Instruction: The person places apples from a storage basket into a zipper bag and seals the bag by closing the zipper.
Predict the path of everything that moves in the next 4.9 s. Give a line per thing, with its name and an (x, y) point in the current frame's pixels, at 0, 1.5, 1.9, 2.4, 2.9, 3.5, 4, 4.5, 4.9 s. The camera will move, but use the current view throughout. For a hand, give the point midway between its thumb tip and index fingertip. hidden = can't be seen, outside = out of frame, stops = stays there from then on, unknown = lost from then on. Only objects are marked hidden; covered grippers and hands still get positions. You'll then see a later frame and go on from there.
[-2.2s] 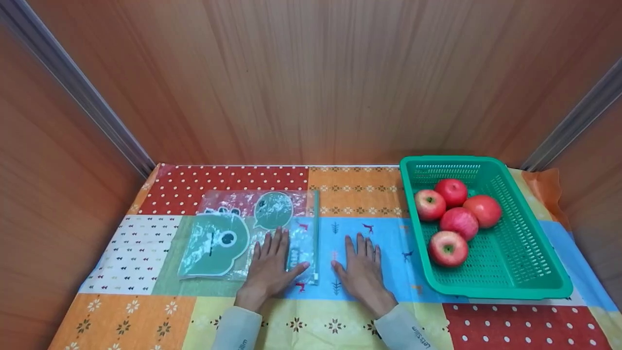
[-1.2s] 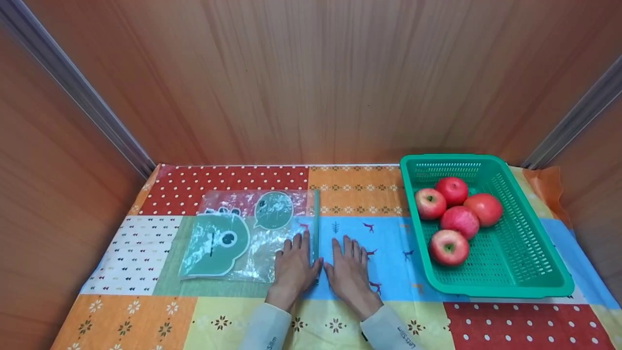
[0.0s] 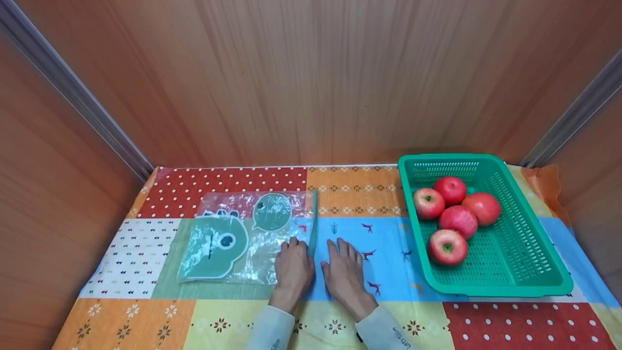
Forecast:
clear zipper bag with green dinosaur print: (252, 237) (264, 238) (266, 238) (267, 238) (266, 239) (267, 238) stops
left hand: (303, 253) (315, 260) (318, 261) (317, 254) (314, 246) (307, 242) (303, 238) stops

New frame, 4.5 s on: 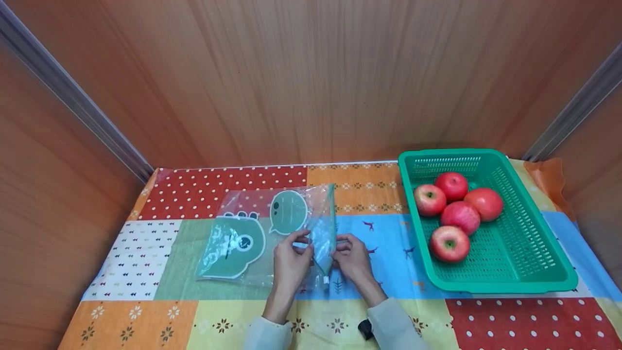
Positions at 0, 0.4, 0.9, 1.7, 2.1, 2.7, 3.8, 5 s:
right hand: (328, 246) (331, 246) (333, 246) (340, 243) (344, 241) (349, 247) (389, 242) (446, 238)

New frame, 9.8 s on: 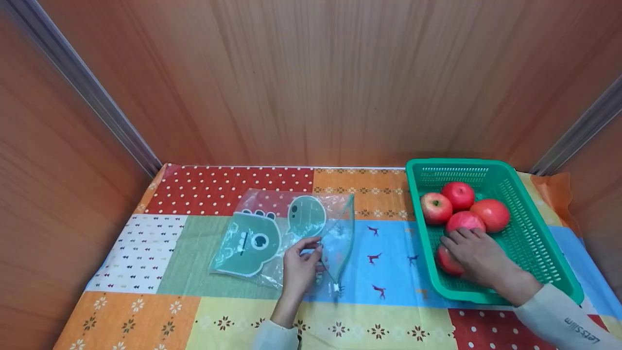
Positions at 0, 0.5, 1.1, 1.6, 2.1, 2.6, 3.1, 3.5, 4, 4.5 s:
red apple with yellowish top: (454, 257) (458, 251) (466, 235) (465, 230) (454, 225) (437, 225) (418, 230) (407, 234) (395, 241) (384, 248)
right hand: (444, 256) (450, 254) (459, 241) (460, 237) (449, 232) (431, 233) (412, 237) (402, 242) (389, 248) (378, 254)

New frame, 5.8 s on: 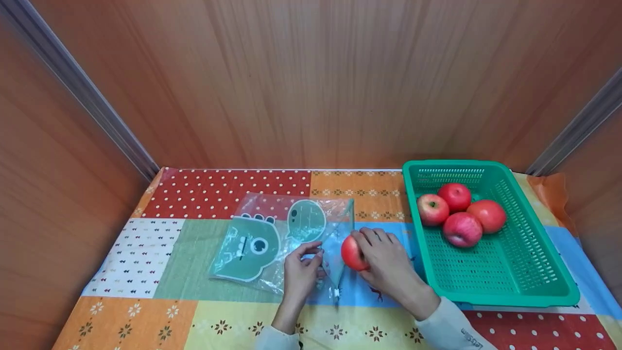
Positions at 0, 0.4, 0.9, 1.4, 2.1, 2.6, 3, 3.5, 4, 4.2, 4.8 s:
red apple with yellowish top: (358, 251) (351, 247) (343, 245) (339, 244) (337, 243) (335, 241) (334, 239) stops
right hand: (350, 254) (345, 249) (336, 246) (332, 246) (329, 244) (327, 240) (328, 240) (337, 238) (349, 245) (353, 245) (381, 242)

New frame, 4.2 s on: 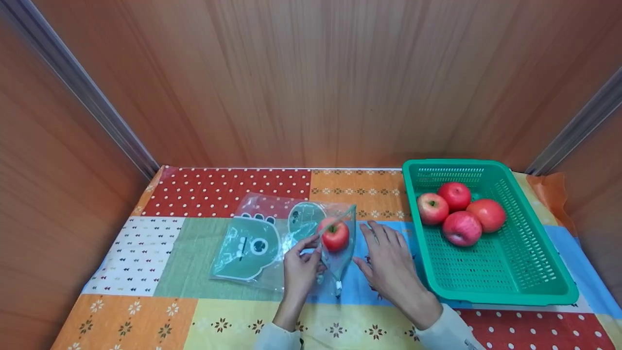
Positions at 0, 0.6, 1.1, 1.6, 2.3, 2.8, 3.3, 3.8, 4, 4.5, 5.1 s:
right hand: (353, 244) (380, 241) (410, 234) (437, 230) (459, 229) (465, 230) (462, 231) (457, 232) stops

